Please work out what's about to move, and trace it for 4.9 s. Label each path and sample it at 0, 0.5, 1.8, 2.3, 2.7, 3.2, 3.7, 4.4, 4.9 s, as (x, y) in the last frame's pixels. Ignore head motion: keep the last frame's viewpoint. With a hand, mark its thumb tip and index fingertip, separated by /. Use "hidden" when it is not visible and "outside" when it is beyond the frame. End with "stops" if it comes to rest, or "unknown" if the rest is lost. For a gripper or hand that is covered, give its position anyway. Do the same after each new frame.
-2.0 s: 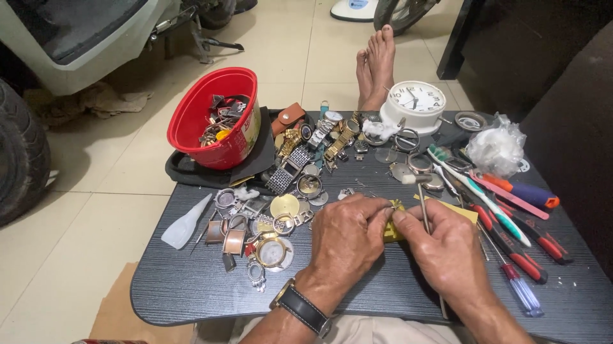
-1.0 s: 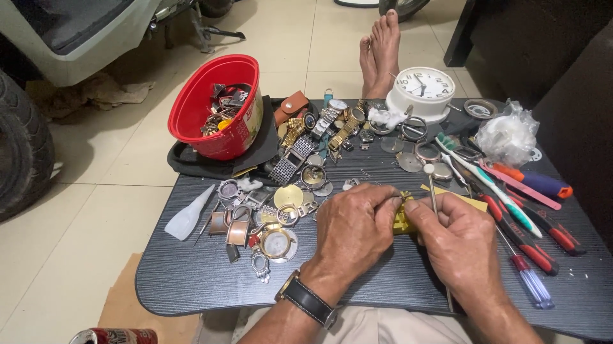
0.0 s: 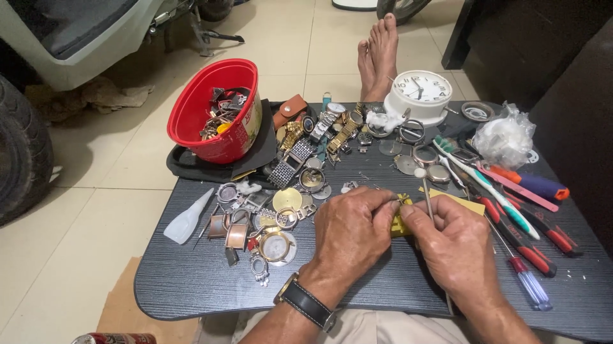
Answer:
small watchmaker's hammer: (431, 216) (441, 218) (510, 233) (488, 228) (498, 221) (483, 208) (476, 206) (485, 207) (442, 229)
yellow handwritten paper label: (462, 204) (462, 204) (462, 204) (441, 206) (426, 202) stops
thin metal pin punch: hidden hidden hidden hidden (456, 233) (456, 233) (456, 233) (431, 223) (411, 214)
right hand: (407, 213)/(408, 224) (418, 214)/(414, 218) (488, 235)/(499, 232) (472, 230)/(484, 240) (484, 218)/(495, 220) (464, 202)/(480, 205) (467, 213)/(480, 219) (466, 214)/(463, 218) (421, 229)/(419, 220)

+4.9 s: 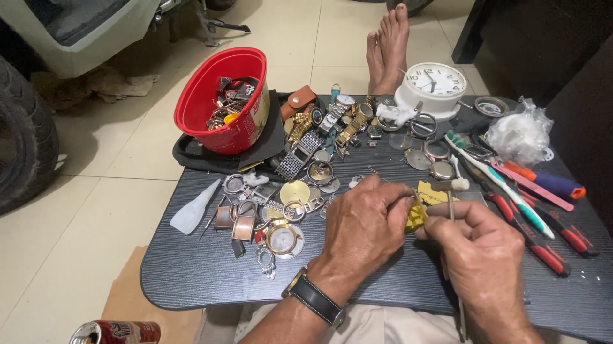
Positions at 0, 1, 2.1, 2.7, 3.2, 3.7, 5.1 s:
right hand: (431, 224)/(430, 214) (433, 232)/(422, 220) (435, 222)/(426, 224) (436, 225)/(425, 228) (432, 226)/(421, 230) (433, 227)/(422, 231) (431, 228)/(422, 235)

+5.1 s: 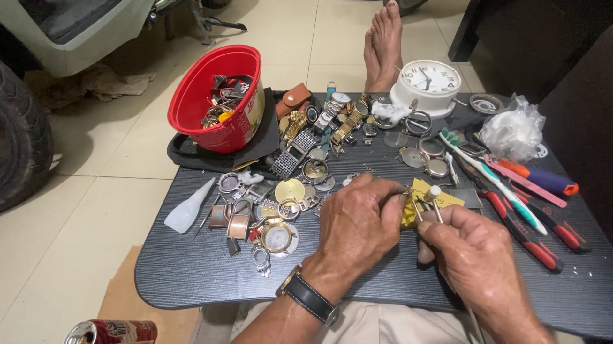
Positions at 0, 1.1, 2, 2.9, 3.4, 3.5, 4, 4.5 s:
yellow plastic watch band holder: (408, 211) (413, 209) (407, 203) (403, 197) (411, 198) stops
left hand: (395, 198)/(402, 195) (400, 201)/(408, 174) (400, 200)/(397, 207) (394, 209)/(392, 190) (391, 197)/(396, 194) (391, 198)/(396, 197) (395, 194)/(401, 196) (397, 178)/(391, 180)

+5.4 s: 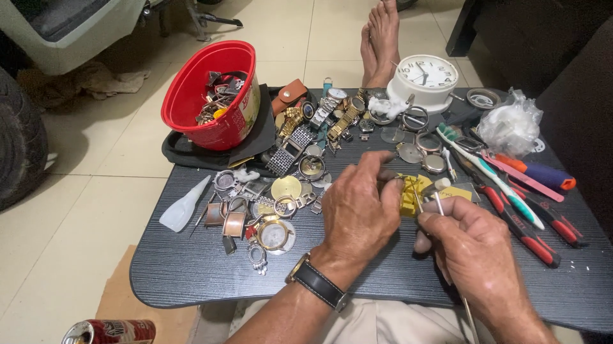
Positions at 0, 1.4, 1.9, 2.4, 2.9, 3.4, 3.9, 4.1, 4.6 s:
small watchmaker's hammer: (443, 217) (433, 210) (433, 210) (428, 208) (433, 204) (431, 213) (445, 215) (445, 207) (443, 201)
thin metal pin punch: (419, 203) (409, 194) (409, 192) (407, 190) (411, 188) (398, 225) (413, 206) (419, 198) (417, 182)
left hand: (393, 184)/(389, 157) (390, 183)/(392, 178) (391, 183)/(394, 178) (393, 184)/(395, 179) (391, 183)/(393, 179) (392, 184)/(394, 179) (389, 182)/(389, 177) (391, 182)/(390, 178) (392, 182)/(395, 180)
right hand: (428, 219)/(418, 222) (421, 212)/(410, 214) (420, 213)/(412, 209) (415, 203)/(412, 209) (419, 198)/(421, 197) (409, 211)/(421, 210) (426, 221)/(430, 192) (426, 213)/(427, 190) (422, 197)/(421, 186)

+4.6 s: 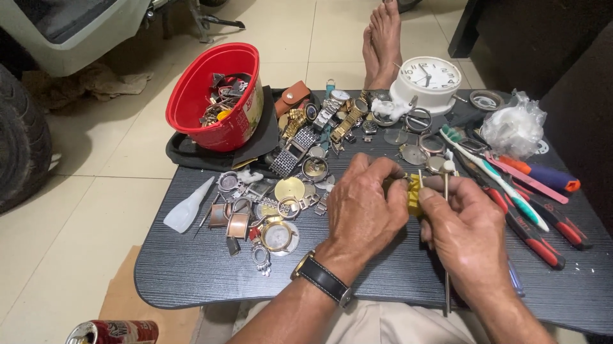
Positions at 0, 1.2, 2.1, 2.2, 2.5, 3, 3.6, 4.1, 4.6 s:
small watchmaker's hammer: (446, 203) (438, 197) (439, 198) (442, 197) (453, 199) (449, 204) (446, 205) (444, 197) (436, 195)
yellow plastic watch band holder: (414, 194) (410, 201) (410, 204) (410, 204) (414, 200) (414, 198) (413, 200) (413, 204) (413, 207)
thin metal pin punch: (420, 183) (410, 182) (410, 183) (411, 183) (423, 175) (419, 181) (407, 184) stops
right hand: (425, 199)/(424, 188) (422, 194)/(415, 190) (420, 195)/(412, 190) (420, 196)/(412, 190) (429, 190)/(429, 178) (426, 197)/(426, 184) (417, 196)/(422, 182) (419, 196)/(415, 182) (415, 191)/(412, 192)

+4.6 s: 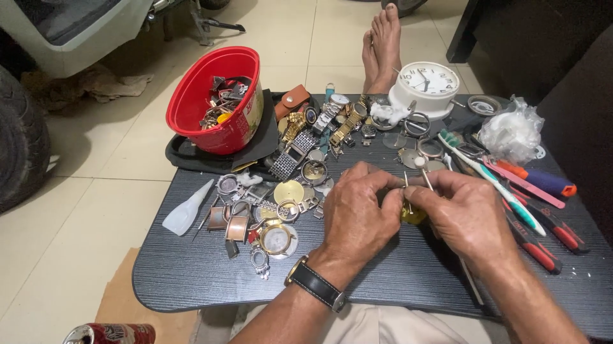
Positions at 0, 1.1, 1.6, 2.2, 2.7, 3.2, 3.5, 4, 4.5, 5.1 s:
small watchmaker's hammer: (435, 199) (452, 219) (444, 224) (440, 192) (438, 188) (448, 193) (446, 192) (446, 194) (441, 191) (442, 187)
yellow plastic watch band holder: (412, 211) (414, 196) (413, 197) (412, 209) (412, 208) (409, 199) (408, 198) (410, 199) stops
thin metal pin punch: (407, 183) (400, 230) (407, 239) (411, 192) (409, 188) (417, 189) (416, 188) (415, 189) (412, 187) (411, 184)
left hand: (394, 194)/(397, 193) (397, 194)/(397, 192) (397, 193)/(398, 190) (397, 193)/(398, 189) (395, 193)/(400, 191) (393, 186)/(398, 183) (393, 181)/(395, 178) (397, 181)/(399, 178) stops
right hand: (413, 195)/(410, 196) (413, 212)/(426, 214) (416, 233)/(415, 221) (415, 197)/(411, 185) (415, 191)/(410, 188) (422, 190)/(419, 179) (423, 190)/(418, 176) (422, 191)/(419, 173) (417, 190)/(414, 175) (417, 188)/(412, 175)

